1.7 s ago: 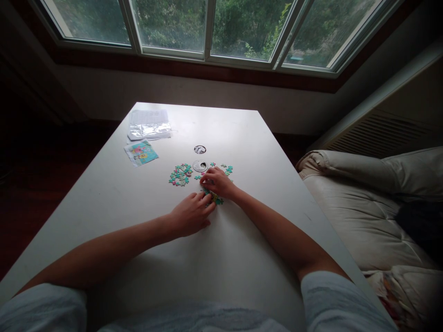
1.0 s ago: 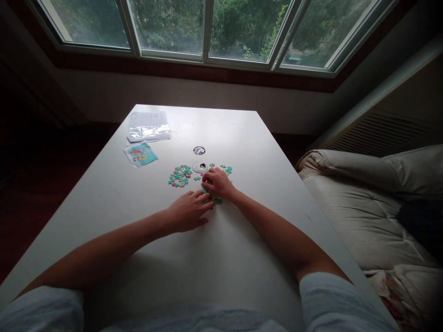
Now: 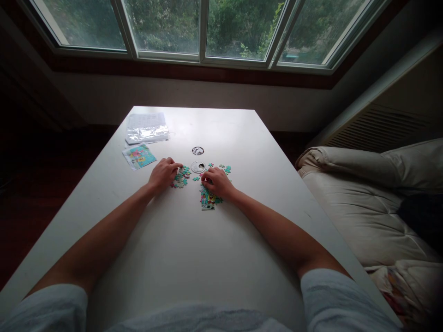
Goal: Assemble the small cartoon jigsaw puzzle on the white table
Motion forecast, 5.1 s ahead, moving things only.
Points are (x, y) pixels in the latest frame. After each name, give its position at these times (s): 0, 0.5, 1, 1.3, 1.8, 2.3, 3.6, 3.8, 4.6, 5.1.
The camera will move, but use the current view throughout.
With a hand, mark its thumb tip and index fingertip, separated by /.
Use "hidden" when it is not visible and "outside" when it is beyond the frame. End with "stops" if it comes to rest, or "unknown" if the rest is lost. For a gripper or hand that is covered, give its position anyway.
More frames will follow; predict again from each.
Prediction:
teal and pink jigsaw piece: hidden hidden hidden hidden hidden hidden (190, 183) (196, 188) (195, 190) (191, 193)
left hand: (178, 168)/(183, 166) (178, 170)/(180, 168) (180, 172)/(185, 168) (180, 172)/(184, 171) (174, 168)/(177, 167) (175, 173)/(177, 171) (193, 181)/(192, 180) (196, 185)/(195, 184) (194, 187)/(197, 186) (186, 178)/(187, 179)
right hand: (204, 182)/(203, 182) (204, 181)/(204, 182) (205, 180)/(204, 181) (204, 180)/(204, 181) (205, 180)/(204, 181) (205, 180)/(204, 180) (204, 181)/(204, 181) (206, 188)/(204, 184) (206, 191)/(204, 184) (210, 175)/(208, 177)

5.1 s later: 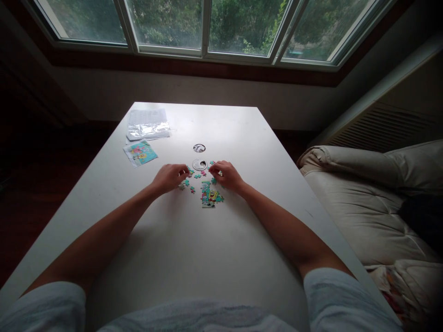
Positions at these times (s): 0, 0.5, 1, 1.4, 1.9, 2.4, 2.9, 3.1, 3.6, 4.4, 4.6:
teal and pink jigsaw piece: hidden hidden (189, 175) (189, 175) (188, 175) (189, 176) (191, 175) (196, 182) (200, 191) (202, 192) (203, 193)
left hand: (188, 175)/(189, 176) (173, 172)/(177, 171) (191, 177)/(192, 173) (189, 175)/(193, 173) (190, 176)/(193, 174) (191, 178)/(191, 176) (189, 174)/(191, 172) (196, 181)/(195, 180) (199, 189)/(199, 190) stops
right hand: (212, 173)/(210, 174) (213, 174)/(210, 176) (212, 175)/(209, 176) (211, 175)/(209, 176) (211, 175)/(209, 176) (211, 175)/(208, 176) (206, 184)/(205, 179) stops

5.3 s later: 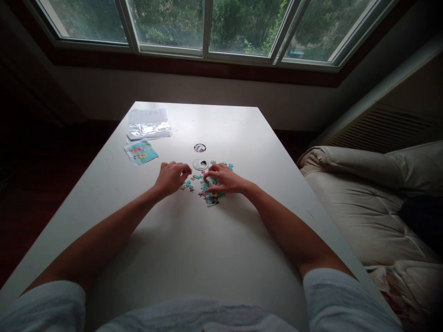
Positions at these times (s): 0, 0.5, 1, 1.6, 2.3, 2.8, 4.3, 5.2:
small teal jigsaw piece: hidden hidden hidden hidden hidden (190, 175) (198, 183) (199, 183)
left hand: (190, 173)/(191, 175) (192, 189)/(192, 187) (192, 189)/(193, 187) (192, 184)/(193, 182) (192, 182)/(191, 181) (190, 181)/(187, 184) (199, 182)/(199, 182) (199, 182)/(199, 182)

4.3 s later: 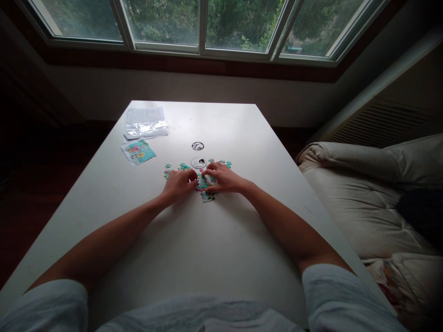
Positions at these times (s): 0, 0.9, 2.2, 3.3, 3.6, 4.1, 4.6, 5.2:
partly assembled cartoon puzzle: (207, 189) (207, 189) (207, 189) (210, 201) (210, 205) stops
left hand: (196, 181)/(196, 181) (197, 180)/(197, 180) (197, 183)/(197, 184) (199, 192)/(203, 190) (198, 185)/(200, 186) (182, 166)/(179, 159) (193, 178)/(191, 164) (198, 182)/(199, 165)
right hand: (207, 191)/(202, 177) (207, 191)/(202, 177) (207, 191)/(202, 177) (213, 171)/(212, 158) (207, 180)/(205, 163) (211, 184)/(211, 179) (207, 180)/(207, 177) (205, 177)/(203, 163)

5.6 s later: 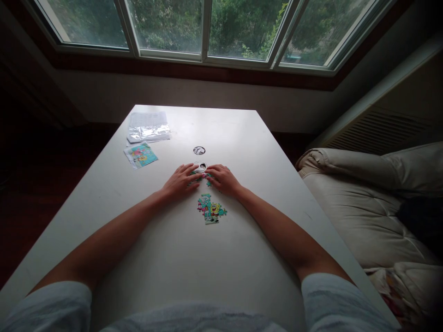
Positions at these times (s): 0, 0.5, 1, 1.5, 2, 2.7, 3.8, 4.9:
partly assembled cartoon puzzle: (210, 210) (210, 210) (210, 210) (210, 210) (210, 210) (210, 210) (210, 208) (205, 187)
pink jigsaw piece: (203, 177) (202, 178) (204, 178) (200, 178) (201, 195) (201, 210) (200, 209) (197, 190)
left hand: (198, 184)/(204, 175) (196, 182)/(200, 182) (196, 180)/(199, 181) (199, 177)/(199, 178) (202, 190)/(200, 195) (200, 206)/(193, 211) (199, 210)/(191, 212) (198, 192)/(196, 189)
right hand: (207, 178)/(202, 172) (203, 181)/(203, 179) (204, 179)/(203, 179) (201, 179)/(203, 179) (209, 173)/(209, 174) (210, 173)/(209, 175) (206, 199)/(207, 190) (207, 179)/(209, 177)

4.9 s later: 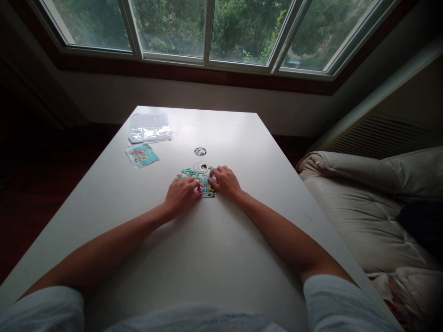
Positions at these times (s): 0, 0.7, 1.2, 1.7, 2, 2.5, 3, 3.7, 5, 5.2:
right hand: (209, 180)/(211, 177) (209, 178)/(211, 177) (209, 178)/(211, 177) (209, 178)/(211, 177) (209, 179)/(211, 177) (209, 179)/(211, 177) (209, 179)/(211, 177) (225, 165)/(223, 166) (219, 178)/(218, 176) (219, 177)/(219, 175)

